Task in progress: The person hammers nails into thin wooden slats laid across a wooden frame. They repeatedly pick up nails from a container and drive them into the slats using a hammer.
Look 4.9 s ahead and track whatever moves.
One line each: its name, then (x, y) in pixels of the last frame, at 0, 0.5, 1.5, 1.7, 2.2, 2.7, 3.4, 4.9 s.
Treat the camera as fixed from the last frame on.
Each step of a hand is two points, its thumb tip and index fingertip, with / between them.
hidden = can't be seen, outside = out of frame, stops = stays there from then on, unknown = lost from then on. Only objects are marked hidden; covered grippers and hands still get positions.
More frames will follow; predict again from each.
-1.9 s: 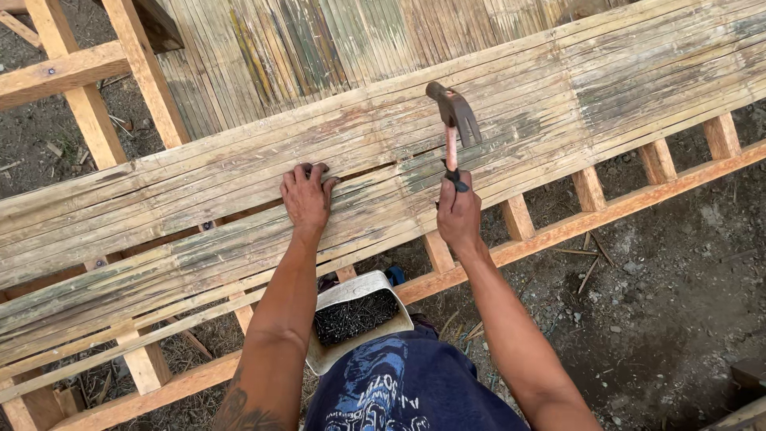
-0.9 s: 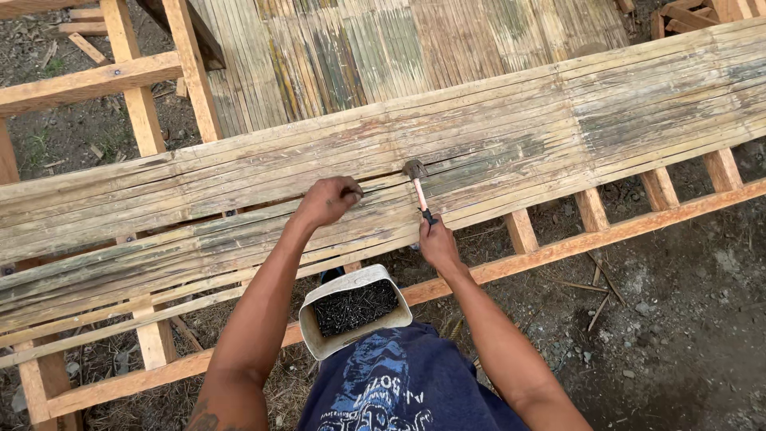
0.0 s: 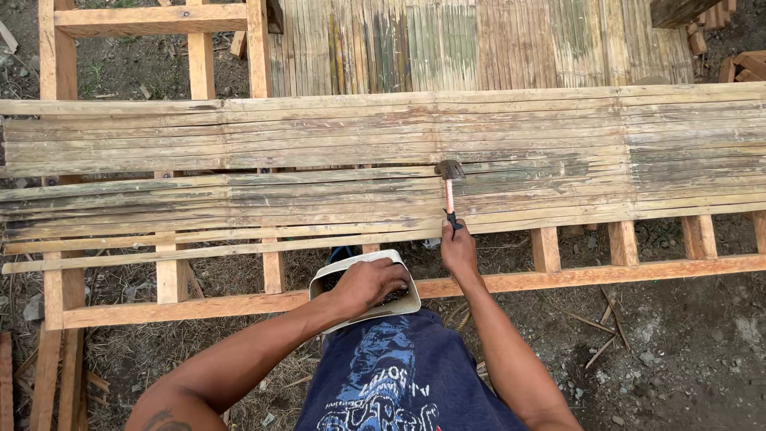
claw hammer with pink and black handle: (450, 192) (405, 153) (394, 175) (395, 141) (459, 195) (391, 177) (394, 181) (297, 168)
left hand: (399, 284)/(405, 275) (360, 156)/(359, 150) (358, 169)/(343, 132) (358, 168)/(343, 131) (360, 171)/(343, 135) (360, 173)/(343, 137) (357, 308)/(364, 297) (289, 157)/(289, 151)
right hand: (446, 222)/(450, 228) (415, 194)/(416, 200) (399, 192)/(402, 190) (407, 183)/(410, 186) (416, 210)/(419, 200) (405, 205)/(412, 206) (399, 216)/(409, 214) (309, 191)/(317, 194)

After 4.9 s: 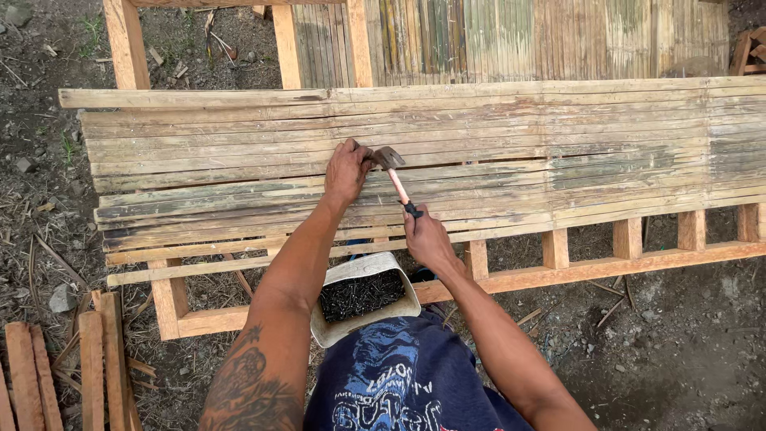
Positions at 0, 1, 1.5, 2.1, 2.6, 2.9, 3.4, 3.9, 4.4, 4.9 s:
claw hammer with pink and black handle: (396, 181) (439, 171) (406, 180) (400, 182) (383, 186) (351, 183) (319, 183) (328, 179) (325, 166) (337, 196)
left hand: (372, 162)/(372, 156) (354, 165)/(365, 128) (385, 279)/(393, 280) (393, 312)/(394, 302) (355, 267)/(351, 255) (265, 178)/(264, 162) (288, 169)/(284, 162) (287, 175)/(282, 156) (271, 172)/(243, 131) (265, 186)/(267, 173)
right hand: (412, 208)/(417, 210) (424, 209)/(424, 202) (416, 212)/(421, 211) (410, 215)/(416, 211) (393, 218)/(401, 218) (363, 220)/(372, 220) (334, 213)/(342, 212) (344, 211)/(352, 212) (340, 200)/(346, 196) (329, 199)/(332, 192)

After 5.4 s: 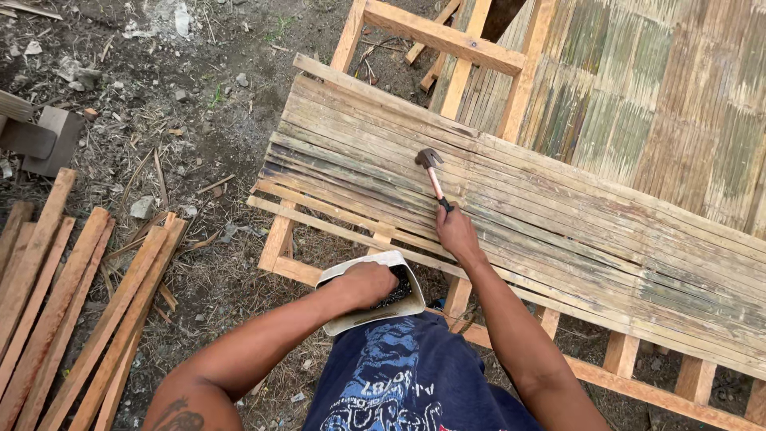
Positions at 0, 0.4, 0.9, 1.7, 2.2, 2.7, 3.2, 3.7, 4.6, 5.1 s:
claw hammer with pink and black handle: (433, 178) (441, 186) (400, 174) (336, 131) (361, 129) (358, 107) (375, 157) (357, 142) (512, 252) (613, 345)
left hand: (385, 283)/(386, 284) (401, 294)/(402, 292) (332, 156)/(337, 149) (318, 132)/(316, 125) (307, 135)/(302, 145) (307, 131)/(299, 135) (305, 134)/(296, 138) (303, 131)/(289, 131) (436, 329)/(441, 327) (590, 373)/(595, 370)
right hand: (441, 203)/(449, 208) (442, 217)/(448, 221) (408, 203)/(418, 209) (353, 160)/(361, 162) (375, 165)/(381, 173) (357, 149)/(361, 153) (352, 169)/(358, 168) (369, 167)/(379, 172) (509, 284)/(505, 294) (604, 370)/(596, 371)

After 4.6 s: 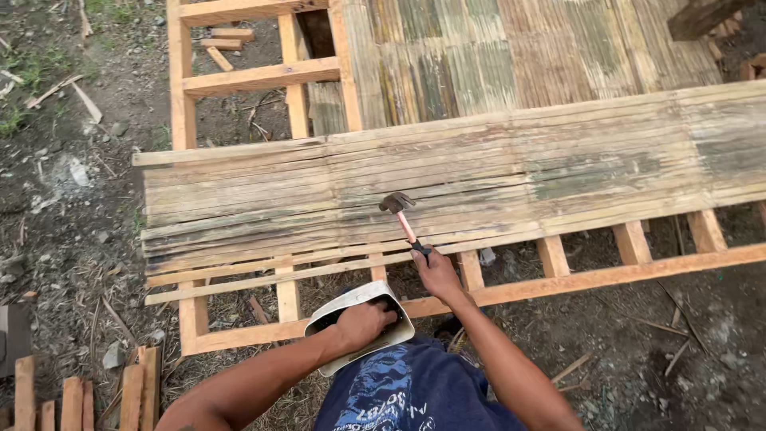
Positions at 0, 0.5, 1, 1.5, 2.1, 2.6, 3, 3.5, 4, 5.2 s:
claw hammer with pink and black handle: (403, 223) (537, 253) (547, 207) (560, 179) (551, 202) (559, 191) (538, 186) (571, 162) (541, 198) (490, 198)
left hand: (380, 325)/(387, 320) (510, 291)/(516, 285) (518, 174)/(518, 168) (503, 175)/(507, 163) (464, 188)/(455, 175) (462, 187)/(458, 175) (462, 187)/(455, 176) (462, 186)/(456, 179) (472, 187)/(469, 187) (448, 177)/(448, 171)
right hand: (414, 252)/(421, 261) (539, 279)/(538, 283) (552, 235)/(550, 244) (561, 209)/(560, 214) (554, 226)/(552, 237) (563, 219)/(560, 230) (546, 211)/(550, 218) (567, 197)/(562, 206) (545, 224)/(546, 226) (497, 220)/(499, 227)

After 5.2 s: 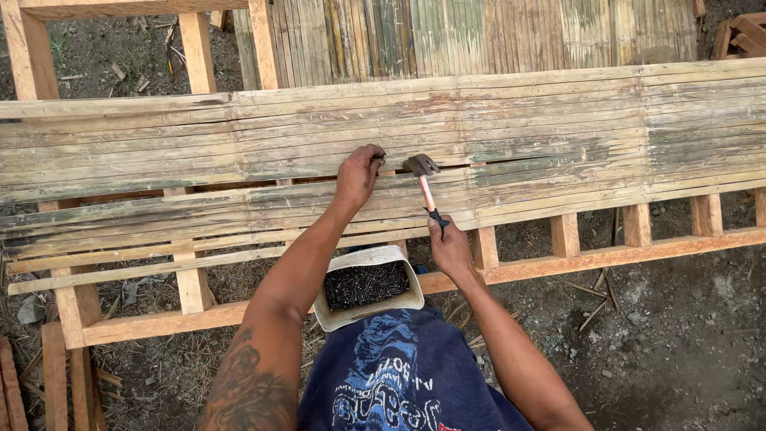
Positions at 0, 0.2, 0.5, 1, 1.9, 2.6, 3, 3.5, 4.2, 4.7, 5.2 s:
claw hammer with pink and black handle: (426, 189) (422, 178) (409, 175) (433, 173) (468, 218) (418, 175) (406, 182) (352, 183) (322, 187) (327, 160) (336, 173)
left hand: (380, 162)/(381, 154) (387, 164)/(384, 157) (387, 162)/(383, 156) (352, 175)/(352, 167) (363, 184)/(359, 163) (372, 308)/(377, 300) (380, 304)/(379, 301) (287, 198)/(287, 186) (298, 171)/(297, 164) (279, 164)/(284, 141) (279, 173)/(281, 138)
right hand: (430, 217)/(435, 223) (428, 217)/(431, 220) (418, 209)/(424, 213) (434, 220)/(435, 226) (438, 214)/(435, 206) (422, 205)/(428, 208) (415, 212)/(423, 213) (365, 210)/(373, 217) (331, 210)/(342, 213) (338, 196)/(347, 202) (339, 206)/(344, 206)

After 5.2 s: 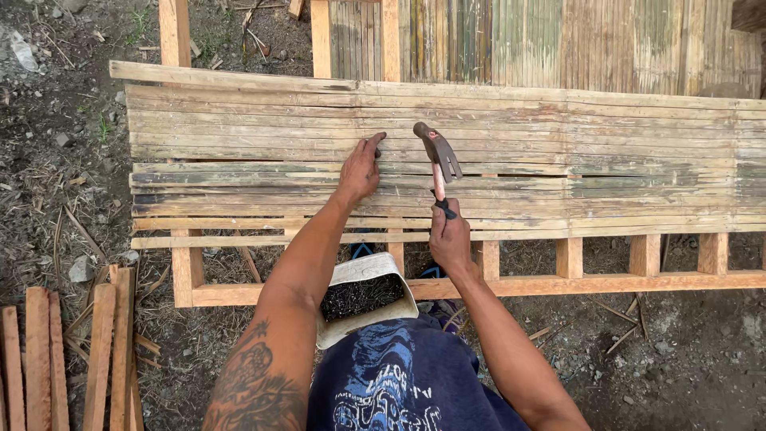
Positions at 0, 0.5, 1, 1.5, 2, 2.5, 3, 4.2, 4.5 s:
claw hammer with pink and black handle: (438, 174) (416, 176) (406, 178) (361, 183) (256, 164) (236, 164) (256, 156) (274, 162) (318, 176)
left hand: (372, 164)/(383, 132) (384, 298)/(395, 295) (408, 317)/(408, 307) (249, 176)/(247, 162) (209, 160)/(204, 153) (224, 168)/(223, 160) (212, 162)/(211, 169) (210, 166)/(205, 170) (304, 248)/(308, 244)
right hand: (437, 206)/(438, 207) (425, 206)/(430, 210) (420, 210)/(428, 213) (372, 214)/(384, 218) (283, 194)/(298, 196) (261, 184)/(274, 186) (277, 183)/(291, 187) (293, 186)/(307, 184) (333, 201)/(346, 199)

